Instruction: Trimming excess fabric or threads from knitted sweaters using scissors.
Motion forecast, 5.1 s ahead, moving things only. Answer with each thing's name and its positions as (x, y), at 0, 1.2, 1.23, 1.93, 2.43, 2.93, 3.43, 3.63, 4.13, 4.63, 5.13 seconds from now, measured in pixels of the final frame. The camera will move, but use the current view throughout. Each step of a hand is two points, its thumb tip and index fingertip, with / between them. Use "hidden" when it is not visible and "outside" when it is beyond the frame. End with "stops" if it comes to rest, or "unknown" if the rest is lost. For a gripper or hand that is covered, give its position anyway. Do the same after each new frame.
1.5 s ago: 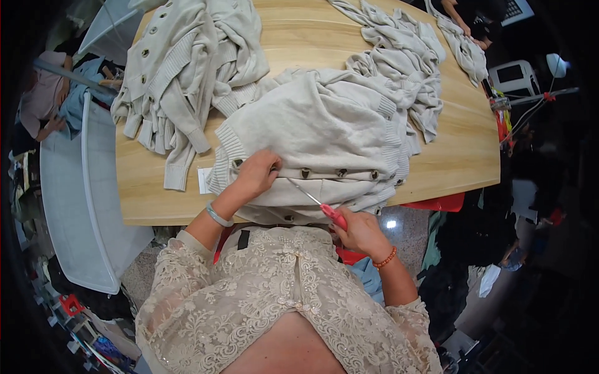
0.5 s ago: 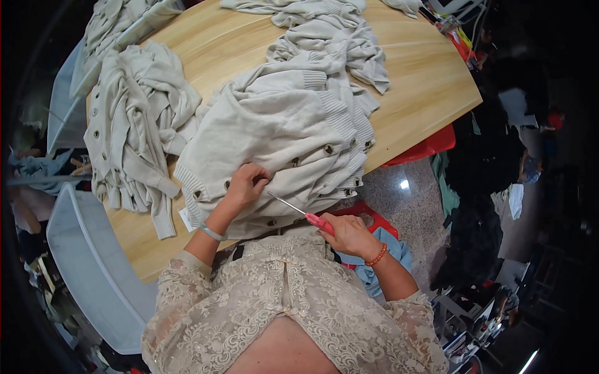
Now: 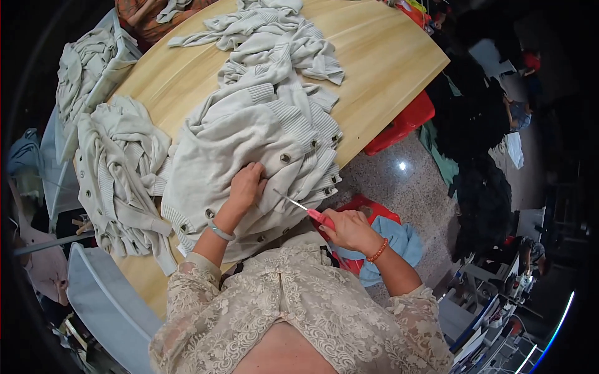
red air blow gun with metal nozzle: (317, 217) (353, 194) (353, 191) (388, 133) (340, 65) (358, 63) (376, 71) (338, 90) (397, 55) (348, 80) (365, 68)
cream knitted cardigan with dark buttons: (248, 159) (244, 151) (244, 150) (255, 120) (269, 120) stops
cream knitted cardigan with dark buttons: (285, 54) (285, 54) (285, 54) (285, 54) (285, 50) (301, 52) (324, 60) (324, 64) (349, 48) (344, 50) (336, 47)
left hand: (264, 181)/(262, 173) (307, 159)/(309, 155) (307, 159)/(310, 156) (340, 100)/(344, 93) (282, 70)/(270, 52) (298, 58)/(300, 49) (316, 70)/(324, 62) (283, 61)/(290, 53) (324, 4)/outside (339, 74)/(333, 71) (370, 71)/(358, 68)
right hand: (323, 226)/(327, 216) (354, 203)/(359, 195) (354, 202)/(359, 193) (378, 137)/(380, 148) (331, 83)/(342, 73) (358, 75)/(362, 71) (364, 81)/(370, 79) (338, 105)/(345, 95) (386, 62)/(389, 60) (337, 96)/(347, 85) (355, 97)/(353, 70)

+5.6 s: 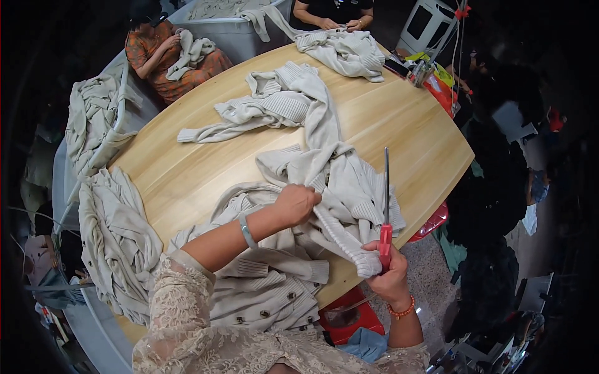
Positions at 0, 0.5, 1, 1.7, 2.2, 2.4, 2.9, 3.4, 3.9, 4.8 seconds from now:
red air blow gun with metal nozzle: (386, 238) (436, 204) (253, 321) (285, 277) (313, 277) (304, 235) (330, 302) (267, 338) (276, 344) (224, 334)
cream knitted cardigan with dark buttons: (337, 192) (305, 161) (187, 293) (164, 308) (191, 315) (205, 294) (212, 283) (215, 285) (210, 289) (200, 292)
left hand: (308, 209)/(313, 203) outside (131, 283)/(120, 272) (132, 333)/(125, 327) (165, 345)/(170, 340) (167, 324)/(167, 320) (281, 304)/(280, 287) (288, 305)/(286, 284) (276, 313)/(269, 292) (186, 300)/(182, 292)
right hand: (360, 266)/(368, 246) (408, 226)/(427, 205) (261, 342)/(257, 331) (297, 294)/(287, 284) (315, 302)/(311, 295) (316, 253)/(322, 248) (337, 310)/(338, 303) (281, 345)/(279, 339) (285, 354)/(287, 344) (236, 343)/(234, 336)

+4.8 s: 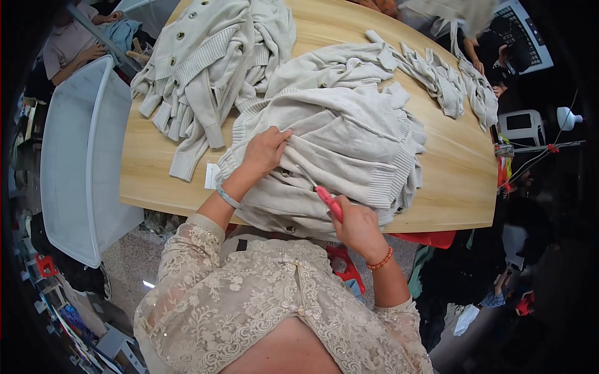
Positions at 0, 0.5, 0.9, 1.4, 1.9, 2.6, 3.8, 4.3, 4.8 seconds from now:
red air blow gun with metal nozzle: (327, 198) (301, 200) (277, 208) (284, 205) (388, 161) (428, 174) (340, 82) (426, 87) (401, 230)
cream knitted cardigan with dark buttons: (332, 145) (322, 146) (318, 144) (326, 144) (323, 139) (331, 140) (336, 142) (340, 141) (332, 150)
left hand: (286, 144)/(290, 134) (244, 150)/(240, 141) (219, 153)/(221, 142) (233, 154)/(233, 137) (238, 175)/(245, 164) (313, 93)/(304, 87) (297, 179)/(315, 161) (259, 97)/(276, 81) (256, 193)/(266, 177)
right hand: (334, 214)/(338, 206) (313, 214)/(314, 201) (295, 221)/(296, 209) (300, 219)/(300, 204) (378, 181)/(387, 170) (421, 180)/(418, 174) (336, 110)/(349, 98) (416, 104)/(426, 104) (399, 242)/(408, 236)

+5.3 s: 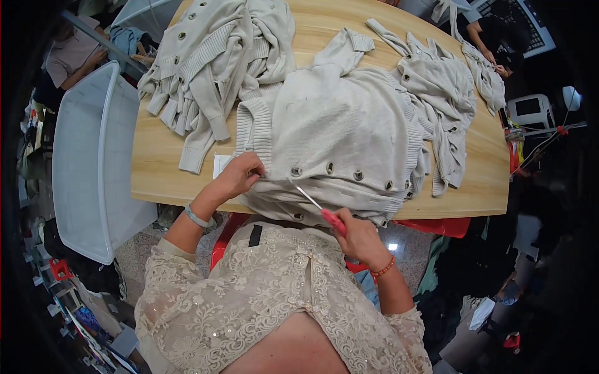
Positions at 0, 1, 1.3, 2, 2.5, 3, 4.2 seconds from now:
red air blow gun with metal nozzle: (331, 219) (360, 228) (350, 233) (371, 234) (386, 241) (393, 243) (423, 227)
cream knitted cardigan with dark buttons: (332, 136) (379, 142) (371, 140) (395, 153) (407, 158) (443, 164) (476, 127)
left hand: (257, 179)/(260, 172) (318, 176)/(324, 164) (313, 172)/(320, 164) (346, 180)/(352, 172) (377, 187)/(386, 176) (395, 192)/(402, 186) (403, 166)/(408, 159)
right hand: (335, 229)/(339, 215) (359, 236)/(363, 226) (352, 244)/(358, 236) (369, 243)/(376, 236) (380, 248)/(387, 240) (387, 252)/(394, 247) (420, 229)/(424, 220)

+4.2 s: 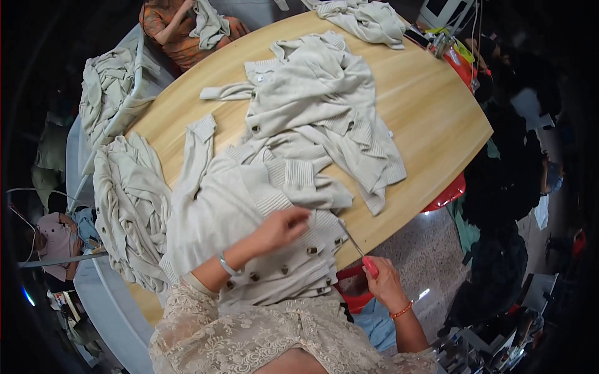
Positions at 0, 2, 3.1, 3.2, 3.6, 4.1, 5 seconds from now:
red air blow gun with metal nozzle: (370, 266) (458, 193) (263, 273) (260, 278) (216, 292) (320, 285) (353, 252)
cream knitted cardigan with dark buttons: (318, 98) (376, 176) (231, 237) (232, 239) (227, 240) (214, 279) (242, 232)
left hand: (304, 228)/(307, 213) (349, 133)/(345, 133) (196, 286)/(186, 273) (194, 284)/(185, 271) (184, 293)/(182, 289) (169, 352)/(170, 346) (304, 253)/(304, 229)
right hand: (367, 270)/(369, 257) (442, 199)/(438, 202) (272, 286)/(269, 283) (268, 291)/(266, 287) (225, 310)/(221, 298) (327, 305)/(311, 292) (362, 262)/(365, 252)

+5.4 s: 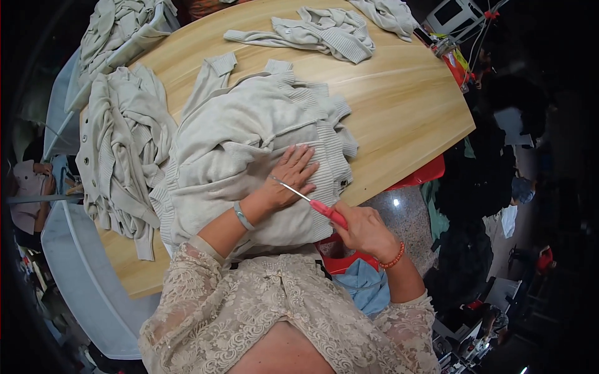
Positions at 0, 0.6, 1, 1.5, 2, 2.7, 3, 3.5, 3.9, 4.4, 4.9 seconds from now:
red air blow gun with metal nozzle: (324, 210) (283, 225) (221, 241) (255, 228) (268, 229) (349, 127) (316, 70) (322, 48) (382, 153) (343, 189) (290, 216)
cream knitted cardigan with dark buttons: (253, 168) (241, 172) (241, 171) (233, 177) (240, 174) (249, 159) (248, 156) (240, 131) (245, 164) (234, 174) (234, 178)
left hand: (312, 188)/(316, 163) (226, 202)/(212, 174) (183, 207)/(176, 193) (177, 206)/(169, 193) (224, 206)/(223, 186) (167, 158)/(168, 155) (177, 162)/(171, 156) (142, 151)/(139, 147) (174, 220)/(171, 207) (182, 213)/(177, 205) (184, 212)/(176, 204)
right hand: (337, 222)/(341, 211) (297, 238)/(296, 226) (244, 248)/(241, 238) (270, 242)/(260, 228) (282, 240)/(283, 229) (341, 139)/(349, 148) (307, 80)/(315, 91) (317, 65)/(322, 68) (388, 164)/(384, 159) (345, 207)/(347, 198) (292, 223)/(290, 210)

